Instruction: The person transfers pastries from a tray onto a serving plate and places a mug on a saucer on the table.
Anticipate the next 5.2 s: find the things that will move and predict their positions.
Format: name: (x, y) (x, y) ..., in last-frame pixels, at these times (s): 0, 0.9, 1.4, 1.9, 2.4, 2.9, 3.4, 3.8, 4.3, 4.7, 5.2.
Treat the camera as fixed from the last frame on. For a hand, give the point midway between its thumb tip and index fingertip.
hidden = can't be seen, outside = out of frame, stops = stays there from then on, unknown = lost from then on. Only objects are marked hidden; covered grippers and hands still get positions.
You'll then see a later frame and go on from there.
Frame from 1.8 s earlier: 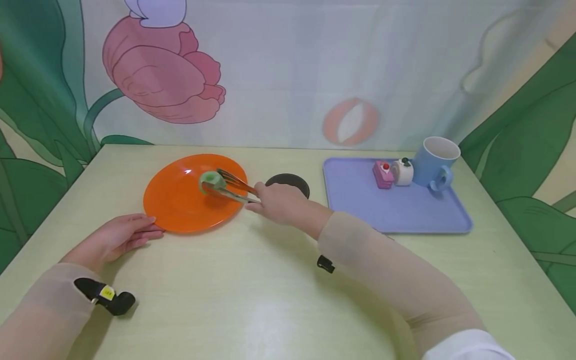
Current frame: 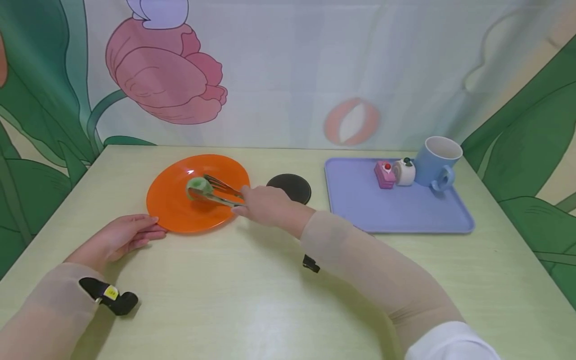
metal tongs: (220, 192) (207, 192) (203, 192) (202, 195) (199, 197) (197, 198) (198, 198) (198, 198) (203, 197) (209, 196) (214, 198)
round green pastry: (199, 187) (187, 188) (183, 188) (181, 191) (180, 193) (179, 195) (180, 194) (181, 194) stops
right hand: (244, 204) (233, 203) (230, 204) (226, 205) (224, 205) (223, 207) (222, 206) (222, 207) (225, 202) (233, 205) (238, 209)

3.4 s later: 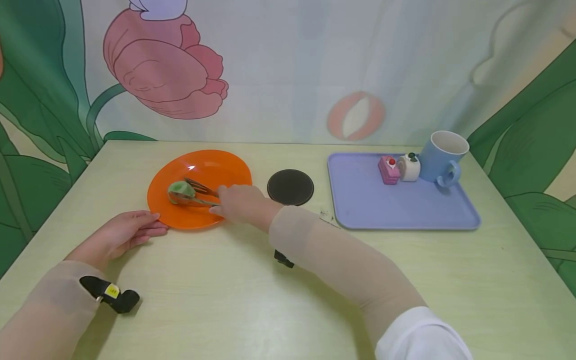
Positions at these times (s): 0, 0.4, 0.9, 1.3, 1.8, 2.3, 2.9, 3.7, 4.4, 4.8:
metal tongs: (199, 195) (200, 195) (204, 193) (210, 193) (215, 194) (220, 193) (227, 192) (240, 192) (251, 190) (258, 189)
right hand: (223, 203) (224, 203) (227, 198) (235, 202) (240, 206) (243, 204) (250, 205) (262, 204) (272, 202) (278, 202)

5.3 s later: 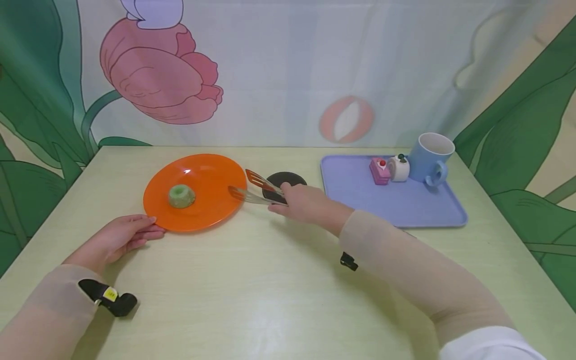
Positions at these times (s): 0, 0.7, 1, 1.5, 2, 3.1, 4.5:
metal tongs: (258, 190) (273, 187) (280, 186) (296, 182) (308, 183) (329, 183) (355, 183)
right hand: (279, 202) (290, 198) (297, 195) (312, 198) (321, 196) (340, 196) (361, 198)

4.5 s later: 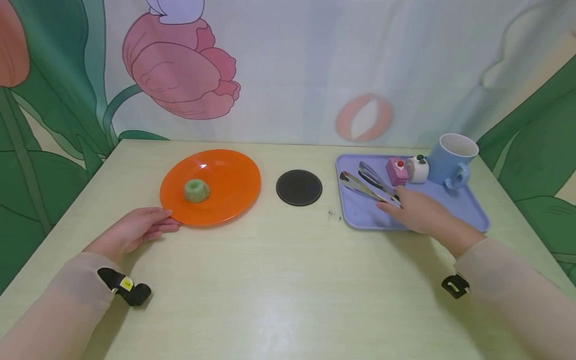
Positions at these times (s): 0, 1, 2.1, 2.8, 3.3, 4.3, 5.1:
metal tongs: (371, 183) (391, 184) (410, 179) (412, 180) (412, 180) (408, 179) (407, 179)
right hand: (377, 198) (395, 196) (414, 191) (415, 190) (412, 194) stops

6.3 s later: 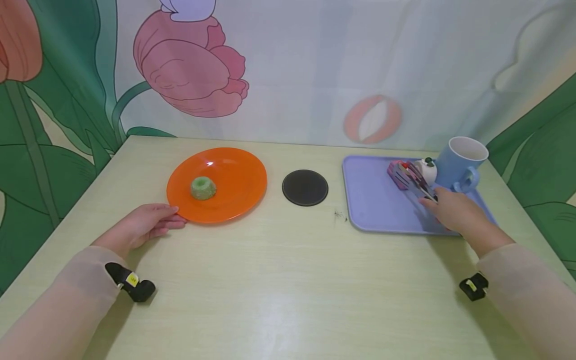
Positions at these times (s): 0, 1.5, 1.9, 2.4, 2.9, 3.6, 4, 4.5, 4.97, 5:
metal tongs: (414, 181) (407, 180) (404, 180) (398, 179) (395, 179) (390, 179) (387, 179) (383, 180) (379, 180) (378, 180)
pink cake slice with red topping: (400, 174) (391, 171) (388, 171) (381, 170) (377, 171) (372, 171) (368, 171) (365, 171) (360, 171) (360, 171)
right hand: (414, 196) (405, 196) (403, 197) (397, 195) (397, 197) (393, 198) (390, 197) (386, 196) stops

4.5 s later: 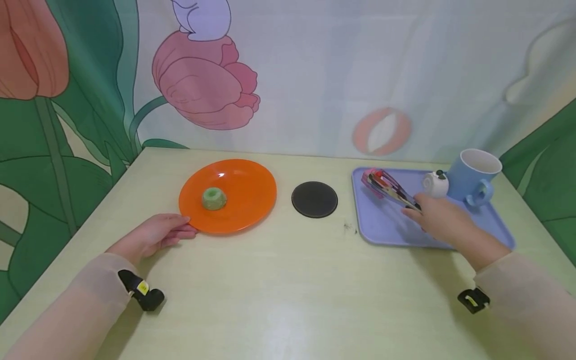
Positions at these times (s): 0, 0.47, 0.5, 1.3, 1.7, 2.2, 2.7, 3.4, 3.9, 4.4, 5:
metal tongs: (393, 191) (389, 191) (389, 191) (382, 190) (380, 190) (378, 190) (376, 190) (370, 186) (363, 184) (359, 183) (352, 181)
pink cake slice with red topping: (374, 182) (370, 182) (370, 182) (363, 182) (361, 182) (359, 182) (357, 181) (351, 178) (344, 177) (340, 176) (333, 174)
right hand: (397, 207) (393, 206) (393, 206) (386, 205) (384, 206) (383, 206) (380, 204) (376, 201) (370, 199) (367, 198) (361, 199)

